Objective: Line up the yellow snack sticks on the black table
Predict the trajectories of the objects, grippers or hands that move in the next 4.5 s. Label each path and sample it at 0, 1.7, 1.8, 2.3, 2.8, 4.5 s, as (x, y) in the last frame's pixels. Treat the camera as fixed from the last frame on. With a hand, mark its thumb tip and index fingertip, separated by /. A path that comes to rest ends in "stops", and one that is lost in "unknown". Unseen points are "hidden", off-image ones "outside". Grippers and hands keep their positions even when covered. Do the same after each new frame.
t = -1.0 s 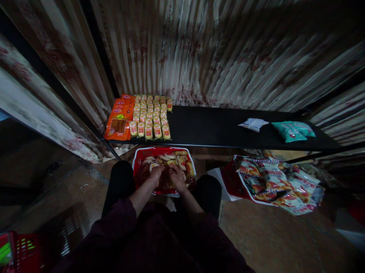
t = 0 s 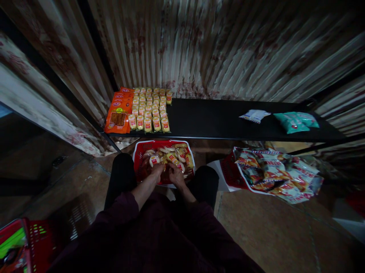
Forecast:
yellow snack pack with red label: hidden (165, 160) (165, 160) (166, 162) (169, 159) (173, 156)
left hand: (167, 166)/(165, 165) (160, 154)/(162, 156) (160, 154)/(162, 155) (166, 150)/(164, 154) (166, 152)/(166, 153) (174, 157)/(172, 155)
right hand: (170, 170)/(166, 165) (170, 162)/(172, 164) (170, 162)/(172, 164) (167, 165)/(168, 160) (170, 162)/(171, 158) (178, 161)/(177, 157)

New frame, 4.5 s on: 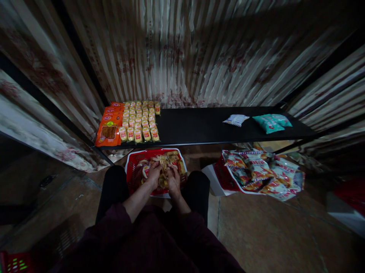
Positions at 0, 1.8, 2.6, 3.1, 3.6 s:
yellow snack pack with red label: (164, 164) (163, 164) (165, 161) (166, 157) (166, 149)
left hand: (164, 165)/(163, 163) (164, 165)/(164, 164) (161, 165)/(161, 163) (161, 164)/(164, 158) (163, 157)/(165, 151)
right hand: (168, 168)/(168, 165) (167, 168)/(165, 165) (165, 165)/(166, 163) (170, 163)/(169, 159) (169, 153)/(168, 149)

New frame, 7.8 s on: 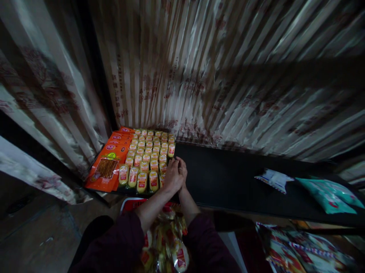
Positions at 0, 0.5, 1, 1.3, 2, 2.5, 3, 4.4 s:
left hand: (180, 168)/(184, 159) (167, 193)/(170, 178) (159, 195)/(159, 179) (158, 194)/(159, 175) (157, 191)/(157, 174) (153, 192)/(154, 176) (138, 182)/(134, 168) (154, 257)/(159, 234)
right hand: (177, 165)/(174, 158) (169, 174)/(171, 168) (162, 173)/(167, 164) (163, 170)/(165, 162) (160, 169)/(164, 160) (159, 174)/(166, 164) (158, 172)/(164, 162) (161, 248)/(162, 229)

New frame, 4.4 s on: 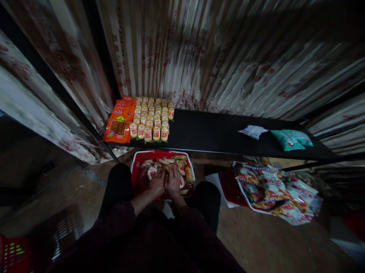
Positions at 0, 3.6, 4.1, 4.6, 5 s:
right hand: (168, 176)/(167, 167) (175, 175)/(176, 175) (177, 174)/(177, 172) (177, 173)/(178, 169) (173, 177)/(173, 171)

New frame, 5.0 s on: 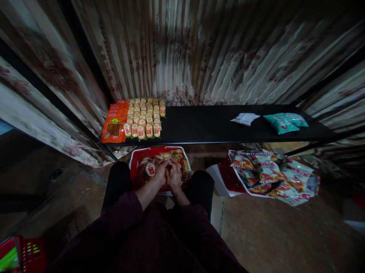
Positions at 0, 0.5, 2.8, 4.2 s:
yellow snack pack with red label: (169, 167) (167, 165) (173, 157) (172, 119)
left hand: (169, 161)/(167, 161) (166, 163)/(165, 162) (169, 159)/(170, 157) (174, 125)/(174, 122)
right hand: (167, 169)/(167, 164) (170, 168)/(168, 163) (173, 161)/(173, 158) (173, 126)/(173, 125)

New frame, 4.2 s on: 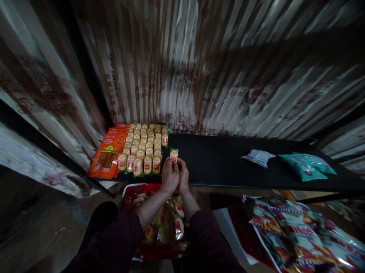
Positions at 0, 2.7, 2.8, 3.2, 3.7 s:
yellow snack pack with red label: (174, 156) (164, 146) stops
left hand: (177, 164)/(176, 161) (170, 170)/(172, 162) (170, 170)/(173, 163) (169, 169)/(173, 162) (168, 167)/(172, 162)

